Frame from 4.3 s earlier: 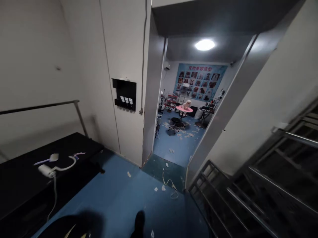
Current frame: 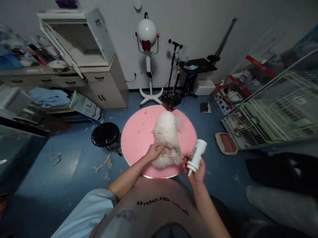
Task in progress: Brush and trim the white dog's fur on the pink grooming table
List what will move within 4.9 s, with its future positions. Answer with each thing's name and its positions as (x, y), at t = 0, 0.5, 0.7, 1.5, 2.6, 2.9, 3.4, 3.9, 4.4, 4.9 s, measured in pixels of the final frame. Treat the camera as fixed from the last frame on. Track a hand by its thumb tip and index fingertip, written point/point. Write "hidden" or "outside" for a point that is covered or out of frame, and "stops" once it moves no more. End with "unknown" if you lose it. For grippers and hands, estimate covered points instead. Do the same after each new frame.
white squeeze bottle with nozzle: (197, 156) (178, 145) (177, 143) (175, 141) (187, 150) hidden hidden hidden hidden (178, 150)
left hand: (162, 146)/(164, 148) (160, 145)/(160, 144) (152, 141)/(154, 139) (155, 148)/(158, 143) (159, 150)/(162, 146) (161, 150)/(165, 146) (162, 149)/(166, 146) (162, 151)/(167, 148) (163, 153)/(168, 149) (162, 152)/(166, 152)
right hand: (197, 157)/(188, 154) (182, 145)/(175, 144) (180, 142)/(173, 142) (169, 143)/(170, 141) (183, 148)/(183, 149) (170, 154)/(170, 152) (164, 152)/(163, 152) (166, 153)/(166, 155) stops

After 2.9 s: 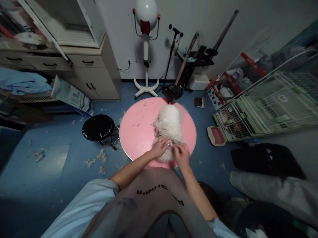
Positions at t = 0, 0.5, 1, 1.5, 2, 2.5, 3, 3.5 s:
right hand: (176, 147)/(176, 145) (169, 146)/(167, 145) (171, 146)/(170, 149) (172, 147)/(172, 150) (172, 148)/(171, 149) stops

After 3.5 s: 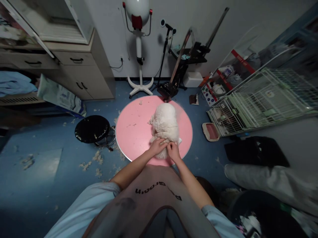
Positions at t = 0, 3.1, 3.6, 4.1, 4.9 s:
metal scissor-style forceps: hidden hidden hidden (193, 177) (188, 157)
small fluffy white dog: (165, 128) hidden (178, 135) (174, 132) (174, 131)
right hand: (169, 144)/(167, 146) (247, 218)/(248, 221) unknown

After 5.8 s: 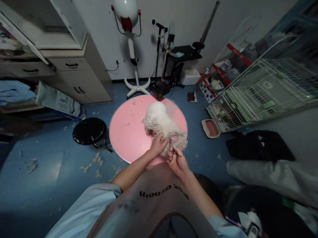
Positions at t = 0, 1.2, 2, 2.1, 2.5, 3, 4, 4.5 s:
left hand: (166, 140)/(165, 141) (167, 139)/(166, 140) (167, 139)/(165, 140) (167, 139)/(165, 140) (167, 138)/(166, 140) (170, 138)/(173, 133) stops
right hand: (172, 146)/(171, 149) (178, 147)/(172, 151) (171, 147)/(170, 151) (172, 148)/(172, 152) (174, 148)/(173, 151) (181, 148)/(178, 153) (171, 151)/(173, 156) (176, 151)/(175, 156)

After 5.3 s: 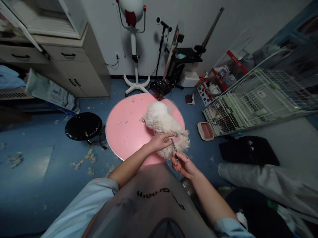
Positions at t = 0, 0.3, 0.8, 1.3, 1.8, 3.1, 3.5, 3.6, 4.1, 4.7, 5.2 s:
right hand: (175, 152)/(174, 156) (176, 154)/(176, 158) (183, 156)/(179, 161) (179, 158)/(179, 163) (173, 161)/(177, 165) (173, 149)/(171, 152) (176, 155)/(175, 159) (177, 155)/(174, 160) (170, 149)/(170, 154) (171, 150)/(171, 156) (173, 151)/(173, 156)

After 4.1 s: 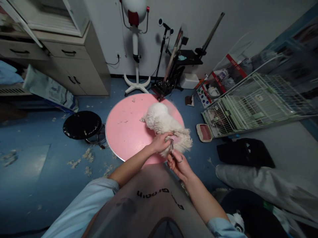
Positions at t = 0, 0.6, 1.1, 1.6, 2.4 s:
metal scissor-style forceps: (172, 150) (174, 149) (176, 148) (174, 150) (176, 131)
left hand: (169, 141)/(173, 134) (171, 139)/(174, 134) (173, 139)/(175, 135) (172, 137)/(168, 140) (71, 164)/(64, 173)
right hand: (172, 150)/(171, 155) (172, 151)/(172, 157) (174, 152)/(174, 157) (178, 156)/(170, 154) (167, 135)/(173, 129)

